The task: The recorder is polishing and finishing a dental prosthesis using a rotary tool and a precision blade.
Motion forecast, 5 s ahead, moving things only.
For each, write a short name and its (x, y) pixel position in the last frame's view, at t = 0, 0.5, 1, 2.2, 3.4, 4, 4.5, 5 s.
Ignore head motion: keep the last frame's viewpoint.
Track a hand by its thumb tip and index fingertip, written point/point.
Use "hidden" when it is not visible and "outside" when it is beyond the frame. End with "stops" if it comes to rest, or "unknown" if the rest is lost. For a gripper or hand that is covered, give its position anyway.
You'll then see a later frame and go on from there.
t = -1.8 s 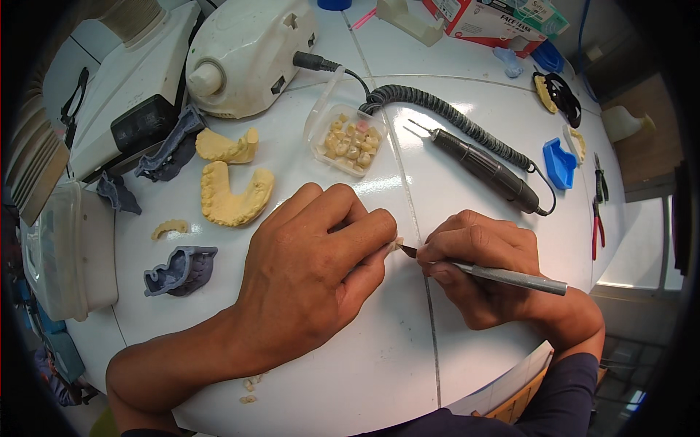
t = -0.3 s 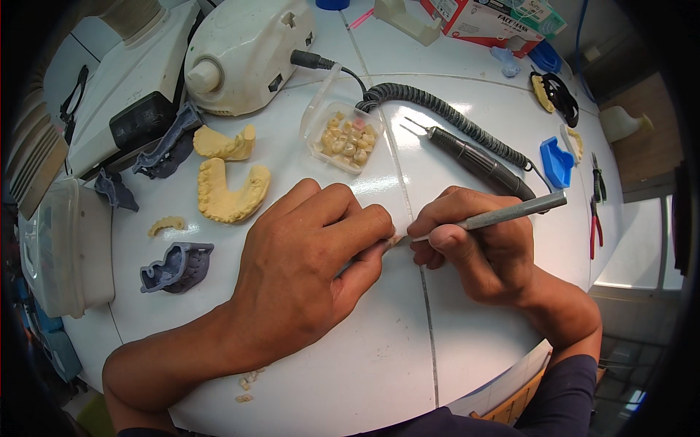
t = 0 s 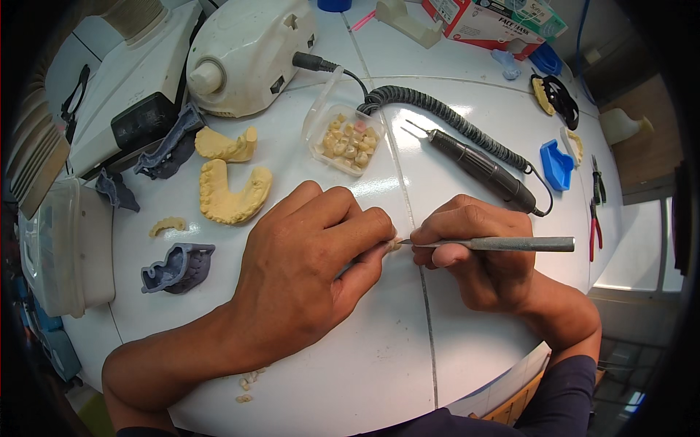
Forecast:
silver precision knife: (487, 244) (486, 229) stops
right hand: (418, 259)/(426, 242) (421, 247)/(421, 237) (420, 251)/(423, 239) (430, 243)/(426, 239) (430, 241)/(429, 239) unknown

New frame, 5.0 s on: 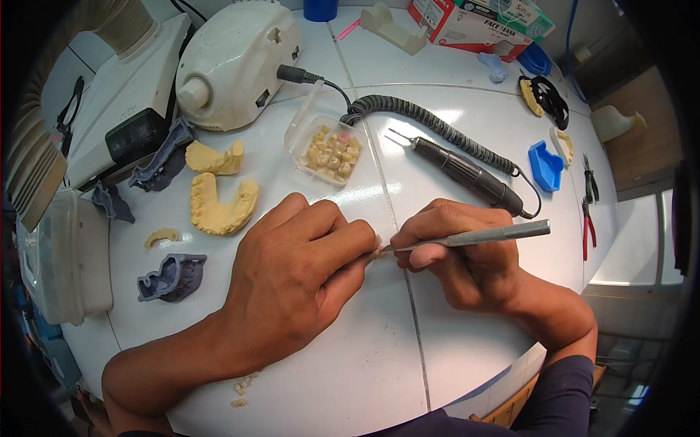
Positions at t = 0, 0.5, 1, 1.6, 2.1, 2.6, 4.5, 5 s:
silver precision knife: (467, 238) (479, 230) (473, 285) (467, 291) (466, 290) (467, 288) (467, 286) (468, 283)
small ivory dental prosthesis: (376, 252) (377, 259) (376, 262) stops
left hand: (351, 261)/(366, 245) (352, 269)/(366, 253) (353, 275)/(366, 253) (354, 276)/(373, 257) unknown
right hand: (400, 258)/(405, 247) (447, 240)/(421, 229) (426, 283)/(414, 269) (425, 287)/(413, 273) (426, 286)/(411, 274) (424, 282)/(408, 270) stops

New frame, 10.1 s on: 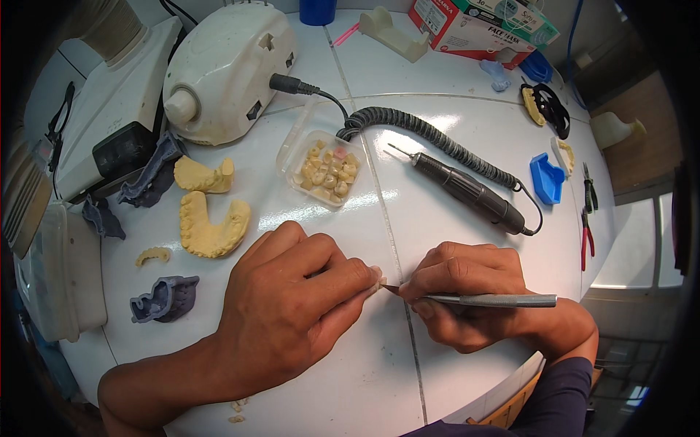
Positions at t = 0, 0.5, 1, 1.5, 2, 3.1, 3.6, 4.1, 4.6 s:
silver precision knife: (469, 299) (508, 260) hidden hidden hidden hidden hidden hidden (527, 232)
small ivory dental prosthesis: (378, 282) (387, 279) (405, 279) stops
left hand: (350, 297)/(366, 278) (376, 288)/(372, 276) (533, 394)/(499, 409) outside (545, 411)/(521, 431) (527, 426)/outside (539, 403)/(517, 415) (436, 323)/(441, 304) (394, 293)/(391, 272)
right hand: (419, 299)/(408, 290) (459, 242)/(462, 238) unknown

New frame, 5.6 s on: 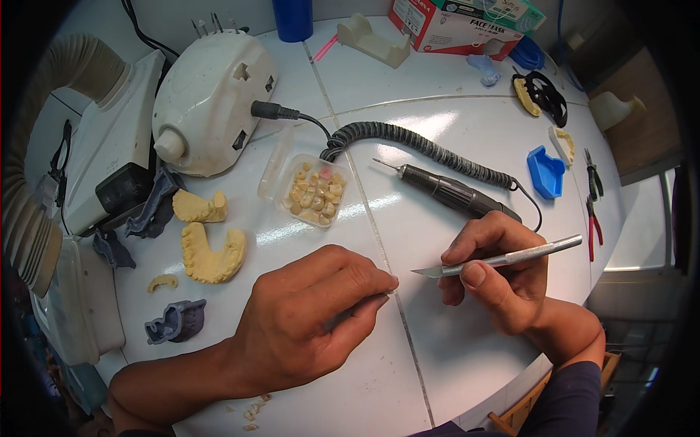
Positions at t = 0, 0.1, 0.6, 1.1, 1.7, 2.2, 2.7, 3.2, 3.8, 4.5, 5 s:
silver precision knife: (498, 261) (498, 264) (489, 286) (486, 282) (471, 303) (471, 313) (469, 312) (457, 310) (455, 310) (459, 306) (468, 239)
small ivory dental prosthesis: (390, 291) (392, 291) (397, 283) (395, 286) (389, 296) (388, 301) (384, 289) (375, 286) (370, 282) (370, 282) (343, 269)
left hand: (371, 304)/(384, 286) (368, 305)/(382, 288) (376, 304)/(380, 275) (379, 306)/(399, 271) (378, 311)/(383, 282) (373, 305)/(376, 289) (382, 305)/(381, 277) (369, 299)/(362, 271) (364, 288)/(365, 269) (364, 290)/(363, 271) (350, 270)/(349, 259)
right hand: (465, 267)/(449, 258) (465, 273)/(447, 259) (450, 297)/(439, 286) (447, 290)/(439, 280) (426, 301)/(417, 289) (427, 311)/(412, 299) (425, 309)/(408, 291) (434, 305)/(414, 281) (423, 309)/(415, 291) (422, 308)/(417, 291) (453, 265)/(433, 210)

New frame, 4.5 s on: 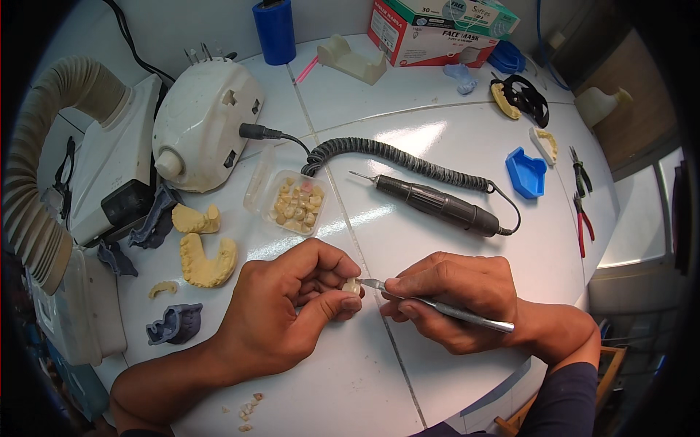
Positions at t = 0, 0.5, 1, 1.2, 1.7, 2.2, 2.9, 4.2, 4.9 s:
silver precision knife: (436, 306) (441, 242) (442, 261) (427, 259) (392, 339) (387, 344) (386, 322) (386, 317) (391, 327)
small ivory dental prosthesis: (352, 286) (325, 273) hidden hidden hidden hidden hidden hidden hidden
left hand: (347, 294)/(346, 276) (332, 275)/(331, 265) (338, 287)/(331, 294) (351, 299)/(326, 304) (353, 330)/(361, 297) (369, 354)/(384, 326) (361, 340)/(361, 315) (358, 336)/(361, 307) (357, 341)/(361, 316)
right hand: (402, 309)/(394, 292) (429, 267)/(404, 216) (526, 256)/(416, 218) (450, 270)/(413, 236) (405, 339)/(370, 343) (398, 339)/(377, 369) (384, 341)/(391, 325) (388, 337)/(392, 319) (384, 343)/(385, 320)

